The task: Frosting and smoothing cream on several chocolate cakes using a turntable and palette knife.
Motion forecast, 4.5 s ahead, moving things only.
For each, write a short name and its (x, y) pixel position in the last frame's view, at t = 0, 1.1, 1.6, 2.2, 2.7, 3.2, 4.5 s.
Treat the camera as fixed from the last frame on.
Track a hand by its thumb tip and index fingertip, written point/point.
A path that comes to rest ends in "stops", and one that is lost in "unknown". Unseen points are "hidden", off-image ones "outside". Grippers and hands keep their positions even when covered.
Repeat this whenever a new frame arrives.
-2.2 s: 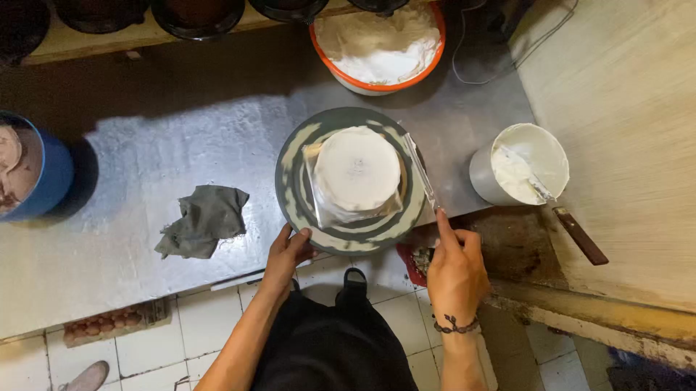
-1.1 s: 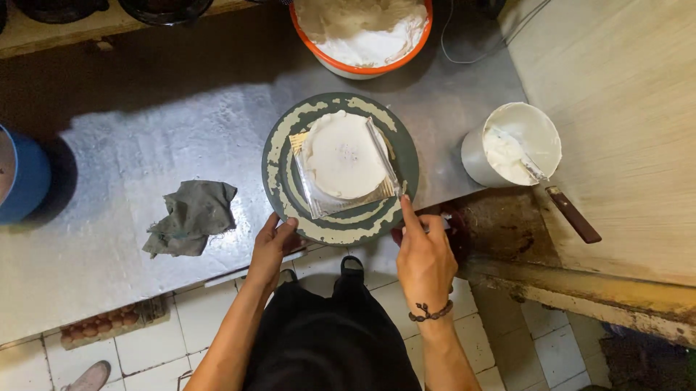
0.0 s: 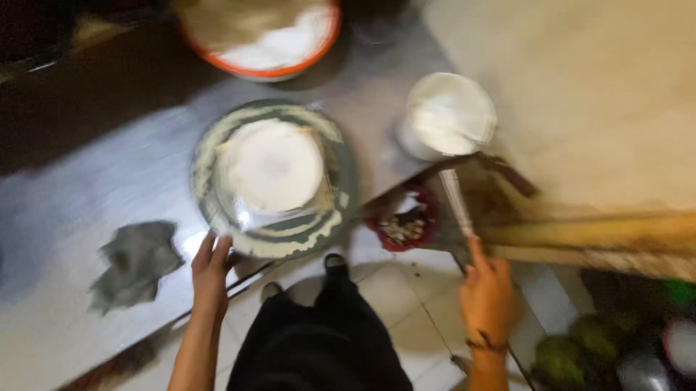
black-handled palette knife: (467, 226) (329, 194) (381, 184) (476, 211) (367, 196) (334, 196) (457, 207)
left hand: (225, 239)/(224, 231) (225, 232)/(228, 219) (226, 237)/(234, 225) (242, 247)/(253, 238) (224, 232)/(221, 217) (225, 235)/(226, 221) (239, 248)/(246, 238)
right hand: (470, 272)/(467, 239) (345, 239)/(338, 207) (391, 231)/(393, 198) (476, 252)/(479, 222) (376, 241)/(375, 208) (347, 241)/(343, 208) (453, 249)/(460, 219)

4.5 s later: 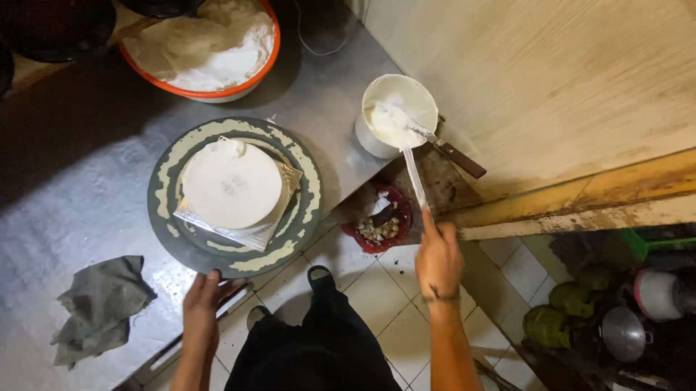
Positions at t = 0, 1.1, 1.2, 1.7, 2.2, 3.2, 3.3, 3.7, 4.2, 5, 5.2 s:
black-handled palette knife: (421, 198) (298, 207) (294, 208) (269, 244) (397, 150) (311, 206) (308, 205) (292, 211) (273, 229) (408, 144) (409, 167)
white frosted cake on foil board: (232, 185) (245, 184) (244, 185) (246, 183) (237, 181) (243, 185) (244, 184) (243, 184) (243, 184) (235, 186) (235, 186)
left hand: (214, 271)/(221, 260) (199, 263)/(200, 248) (198, 262)/(199, 246) (201, 262)/(203, 248) (205, 271)/(227, 268) (186, 253)/(186, 239) (188, 253)/(188, 241) (188, 254)/(189, 240) (190, 256)/(193, 243) (199, 266)/(209, 262) (202, 267)/(217, 265)
right hand: (424, 238)/(426, 209) (317, 251)/(309, 217) (314, 253)/(304, 220) (300, 284)/(284, 254) (392, 183)/(401, 155) (329, 251)/(322, 218) (325, 250)/(319, 217) (311, 255)/(302, 221) (298, 270)/(287, 235) (398, 177)/(408, 150) (408, 204)/(413, 174)

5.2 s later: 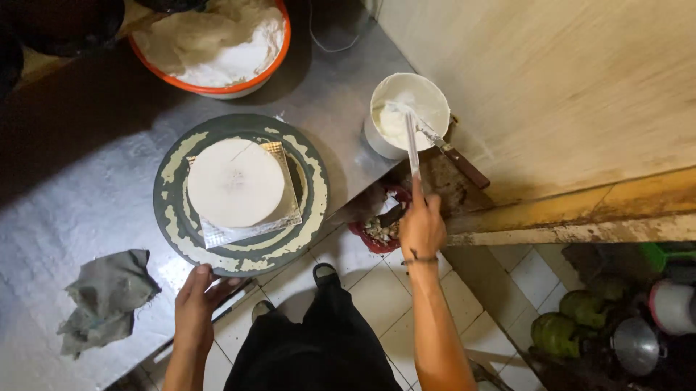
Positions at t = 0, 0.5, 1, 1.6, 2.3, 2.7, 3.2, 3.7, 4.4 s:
black-handled palette knife: (414, 168) (421, 205) (413, 218) (405, 170) (304, 205) (280, 204) (257, 212) (260, 244) (406, 175)
left hand: (201, 265)/(216, 263) (191, 264)/(203, 255) (181, 253)/(193, 244) (183, 255)/(195, 246) (192, 253)/(194, 240) (201, 258)/(201, 248) (201, 258)/(204, 246) (203, 261)/(212, 253) (223, 272)/(237, 272)
right hand: (412, 206)/(419, 175) (425, 247)/(433, 216) (418, 236)/(417, 216) (403, 206)/(410, 179) (339, 246)/(335, 214) (319, 239)/(312, 209) (305, 248)/(293, 215) (329, 276)/(313, 249) (406, 212)/(411, 181)

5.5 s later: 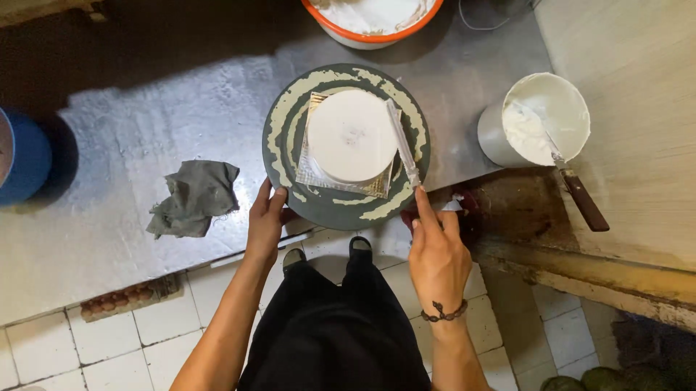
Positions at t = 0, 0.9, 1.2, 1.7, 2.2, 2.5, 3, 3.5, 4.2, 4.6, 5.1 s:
black-handled palette knife: (413, 177) (358, 212) (529, 180) (450, 147) (448, 120) stops
grey cloth: (195, 198) (195, 198) (195, 198) (271, 231) (362, 284) (413, 261) (403, 195) (383, 189) (394, 218) (371, 191) (383, 191)
left hand: (282, 190)/(276, 172) (275, 199)/(284, 188) (234, 213)/(226, 197) (276, 249)/(273, 241) (333, 278)/(342, 261) (305, 253)/(312, 245) (317, 202)/(295, 191) (335, 199)/(316, 197) (300, 196)/(308, 200) (328, 198)/(316, 196) (343, 217)/(352, 227)
right hand: (416, 222)/(419, 189) (381, 252)/(371, 221) (502, 218)/(524, 197) (445, 185)/(451, 153) (393, 283)/(389, 272) (425, 247)/(420, 251) (404, 170)/(403, 155) (381, 192)/(379, 164) (391, 181)/(391, 165) (370, 198)/(366, 174) (386, 200)/(375, 167)

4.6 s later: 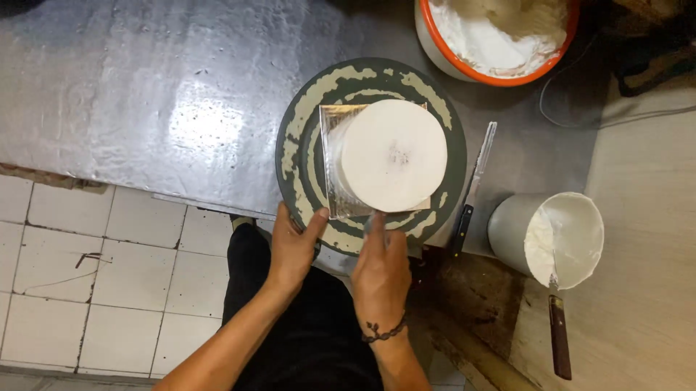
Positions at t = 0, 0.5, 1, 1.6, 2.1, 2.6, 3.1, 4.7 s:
worn green cake turntable: (371, 157) (377, 159) (370, 158) (371, 158) (369, 156) (363, 142) stops
white frosted cake on foil board: (391, 156) (396, 158) (390, 159) (390, 158) (390, 157) (388, 155) (388, 155) outside
grey cloth: (371, 226) (382, 234) (360, 218) (352, 218) (345, 217) (284, 275) (227, 161) hidden
left hand: (324, 211)/(312, 198) (325, 232)/(326, 244) (325, 214)/(321, 207) (293, 190)/(301, 187) (334, 230)/(335, 219) (253, 261)/(303, 252) (211, 178)/(183, 161) outside
right hand: (369, 238)/(380, 211) (383, 247)/(393, 210) (359, 243)/(373, 210) (382, 239)/(399, 206) (345, 243)/(360, 207) (305, 280)/(301, 252) (348, 279)/(341, 269) unknown

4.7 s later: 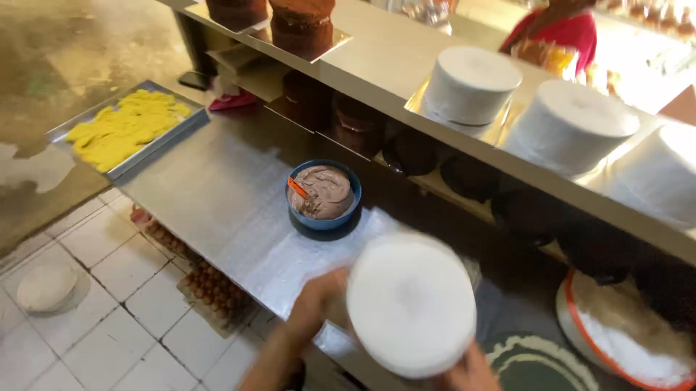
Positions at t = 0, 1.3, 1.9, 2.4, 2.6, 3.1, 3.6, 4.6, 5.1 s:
white frosted cake on foil board: (411, 304) (366, 34) (359, 30) (359, 30) (359, 30) hidden hidden hidden hidden
chocolate cake on foil board: (302, 24) (302, 24) (292, 29) (241, 40) (237, 89) (467, 372) outside stops
left hand: (339, 281)/(362, 277) (326, 79)/(333, 77) (287, 66)/(277, 57) (219, 92)/(213, 77) (199, 148)/(203, 121) (393, 380)/(406, 344) outside outside outside

